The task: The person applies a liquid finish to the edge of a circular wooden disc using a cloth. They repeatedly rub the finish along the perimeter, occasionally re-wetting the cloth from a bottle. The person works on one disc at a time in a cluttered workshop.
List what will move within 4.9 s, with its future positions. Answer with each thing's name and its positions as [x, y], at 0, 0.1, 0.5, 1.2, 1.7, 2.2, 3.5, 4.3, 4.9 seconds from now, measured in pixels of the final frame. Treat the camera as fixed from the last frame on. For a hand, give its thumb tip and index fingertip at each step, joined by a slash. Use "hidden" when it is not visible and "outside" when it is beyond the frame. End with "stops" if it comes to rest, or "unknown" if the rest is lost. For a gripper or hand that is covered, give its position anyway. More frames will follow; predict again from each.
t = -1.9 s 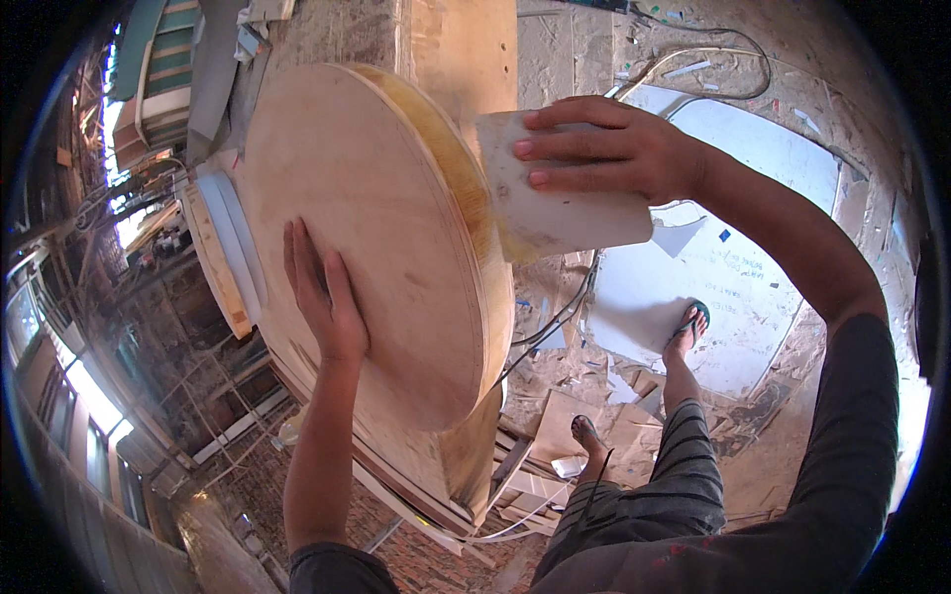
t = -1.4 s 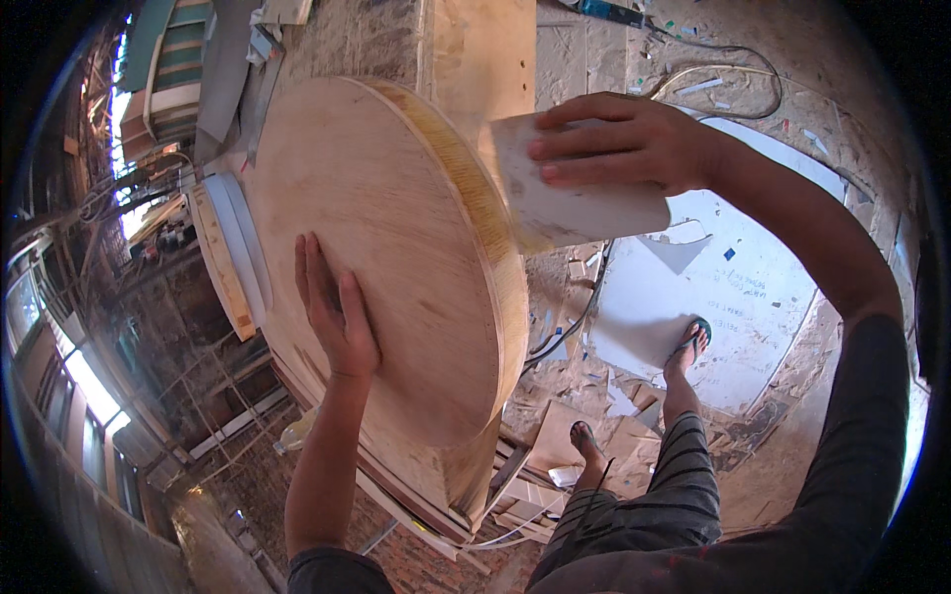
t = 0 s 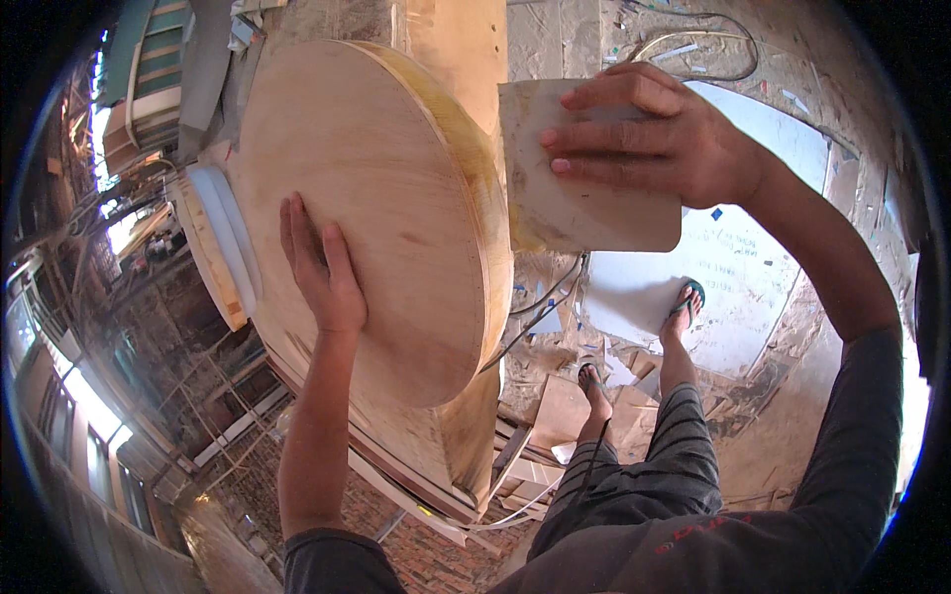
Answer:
flat glue-stained spreader card: [588, 166] [578, 156] [560, 141] [600, 156] [619, 282] [581, 272] [576, 324] [520, 359] [525, 361]
right hand: [619, 178]/[565, 168] [611, 162]/[552, 153] [596, 135]/[525, 134] [633, 156]/[571, 150] [641, 288]/[605, 276] [601, 284]/[557, 284] [587, 338]/[554, 330] [534, 373]/[503, 369] [538, 374]/[510, 367]

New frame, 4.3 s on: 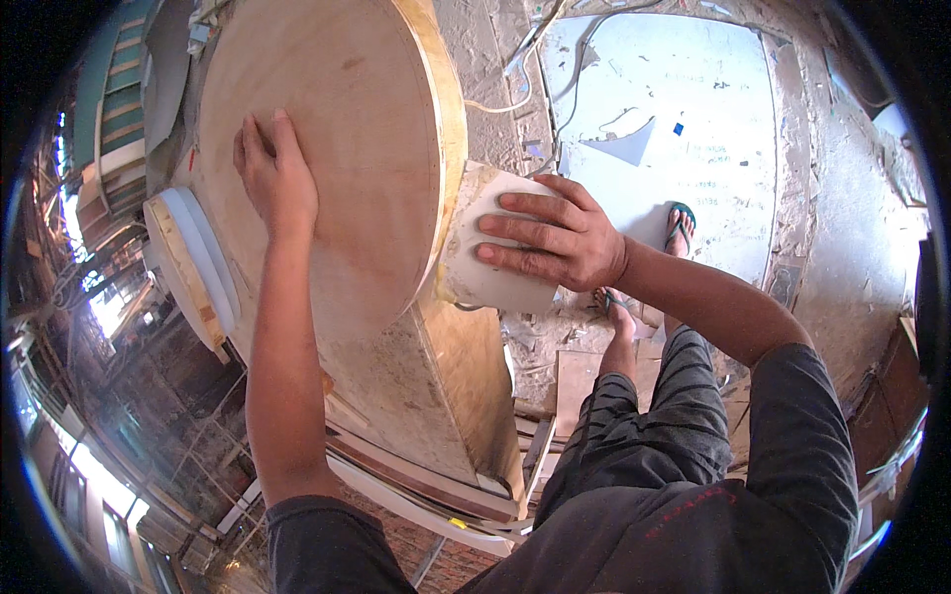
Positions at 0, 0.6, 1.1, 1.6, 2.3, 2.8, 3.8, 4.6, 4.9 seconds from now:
flat glue-stained spreader card: [505, 238] [512, 241] [517, 214] [522, 205] outside [469, 24] outside outside outside
right hand: [528, 260]/[488, 249] [535, 262]/[496, 246] [541, 233]/[495, 221] [548, 225]/[506, 211] [533, 2]/[533, 19] [486, 52]/[499, 49] outside outside outside

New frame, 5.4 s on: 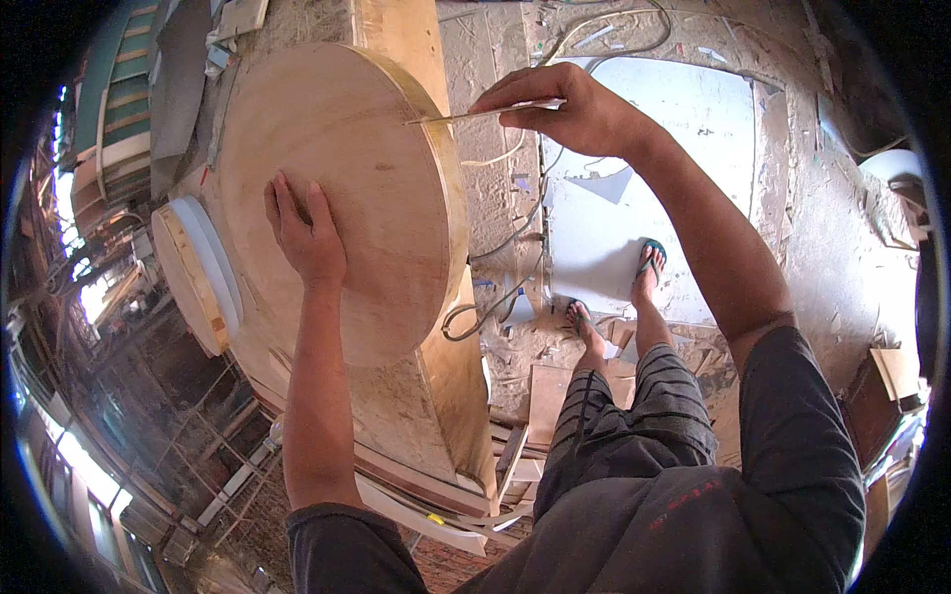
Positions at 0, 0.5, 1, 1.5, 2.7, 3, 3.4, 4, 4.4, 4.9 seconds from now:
flat glue-stained spreader card: [487, 113] [510, 177] [514, 225] [513, 184] [511, 272] [507, 271] [508, 254] [497, 299] [498, 300] [611, 277]
left hand: [313, 186]/[279, 176] [313, 184]/[278, 174] [312, 177]/[277, 171] [313, 175]/[276, 167] [313, 170]/[277, 164] [317, 168]/[279, 161] [319, 167]/[279, 160] [318, 161]/[277, 155] [316, 163]/[275, 155] [328, 167]/[283, 160]
right hand: [504, 115]/[480, 106] [526, 181]/[500, 166] [528, 229]/[506, 208] [524, 190]/[505, 168] [529, 279]/[510, 261] [526, 282]/[501, 260] [522, 266]/[503, 241] [500, 316]/[491, 289] [505, 316]/[494, 293] [608, 298]/[599, 271]

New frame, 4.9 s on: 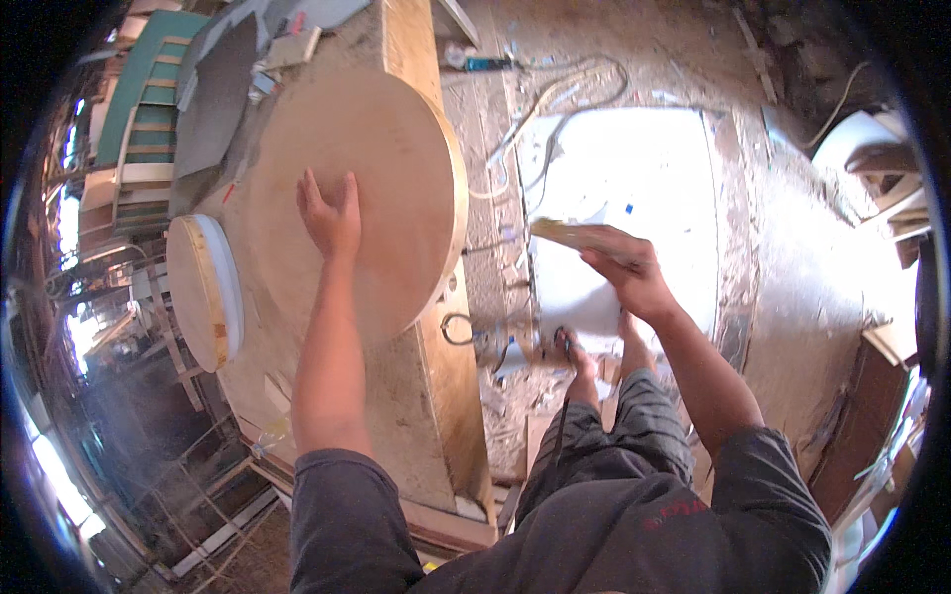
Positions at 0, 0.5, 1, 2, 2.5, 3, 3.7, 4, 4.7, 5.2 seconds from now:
large round plywood disc: [361, 205] [361, 205] [361, 205] [342, 172] [338, 154] [341, 201] [346, 194] stops
flat glue-stained spreader card: [582, 238] [710, 194] [522, 162] [444, 32] [433, 1] [386, 54] [551, 118] [484, 159] [479, 158] [469, 141]
left hand: [348, 175]/[309, 170] [396, 353]/[407, 366] [443, 339]/[471, 336] [350, 336]/[388, 288] [348, 288]/[356, 271] [393, 318]/[394, 300] [404, 301]/[419, 298] [332, 180]/[303, 178] unknown
right hand: [584, 256]/[571, 234] [727, 211]/[700, 195] [528, 158]/[496, 166] [451, 19]/[424, 66] outside/[417, 30] [388, 47]/[382, 64] [555, 123]/[559, 133] [485, 169]/[503, 180] [480, 163]/[508, 171] [475, 147]/[503, 154]

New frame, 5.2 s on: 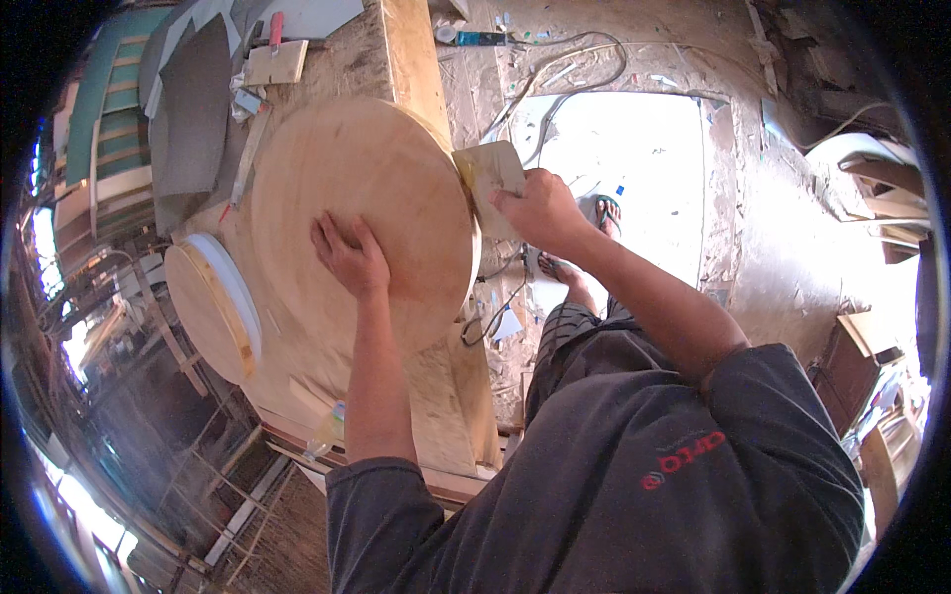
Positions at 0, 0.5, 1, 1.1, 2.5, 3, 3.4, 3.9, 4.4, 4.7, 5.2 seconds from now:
flat glue-stained spreader card: [490, 186] [486, 157] [472, 120] [464, 127] [506, 234] [501, 216] [495, 200] [504, 251] [502, 284] [518, 283] [521, 269]
left hand: [358, 218]/[323, 214] [357, 226]/[320, 221] [358, 225]/[321, 219] [358, 225]/[322, 218] [354, 202]/[318, 200] [350, 209]/[315, 205] [352, 212]/[316, 206] [350, 200]/[312, 198] [352, 189]/[315, 187] stops
right hand: [498, 197]/[522, 196] [495, 160]/[508, 169] [475, 129]/[491, 125] [472, 134]/[488, 129] [507, 246]/[516, 246] [504, 229]/[513, 229] [504, 214]/[501, 202] [503, 264]/[510, 254] [499, 294]/[504, 288] [510, 293]/[506, 288] [514, 274]/[513, 263]

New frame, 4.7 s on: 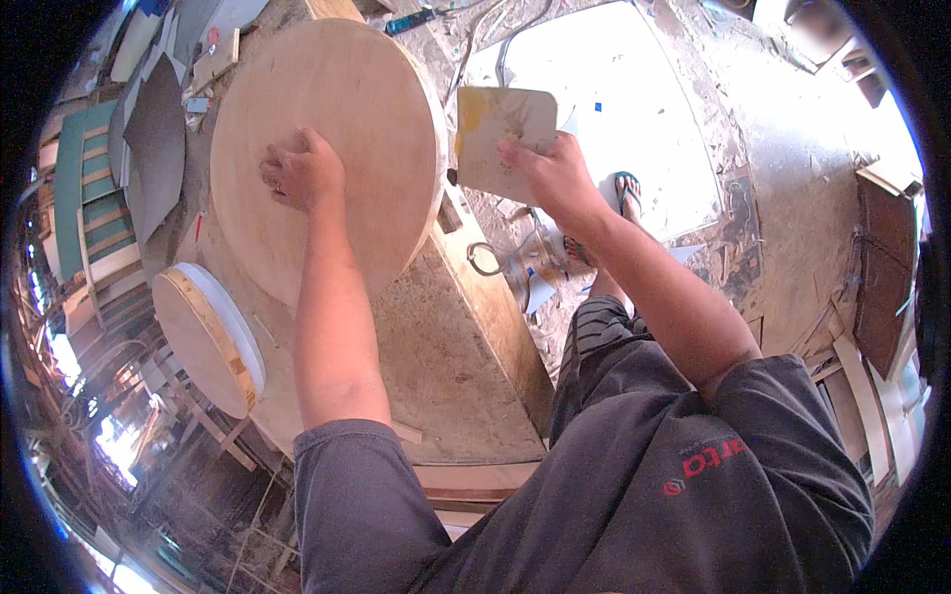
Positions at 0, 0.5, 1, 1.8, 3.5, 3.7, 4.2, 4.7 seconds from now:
flat glue-stained spreader card: [505, 141] [501, 123] [558, 32] [455, 40] [433, 28] [408, 2] [411, 43] [443, 112]
left hand: [303, 129]/[265, 148] [305, 133]/[269, 150] [305, 136]/[271, 151] [300, 162]/[270, 173] [298, 173]/[268, 177] [297, 168]/[268, 175] [298, 163]/[268, 171] [298, 153]/[268, 164]
right hand: [498, 149]/[496, 159] [493, 124]/[492, 127] [569, 26]/[559, 28] [475, 52]/[437, 36] [445, 32]/[413, 25] [425, 4]/[410, 8] [448, 60]/[411, 30] [463, 137]/[428, 78]

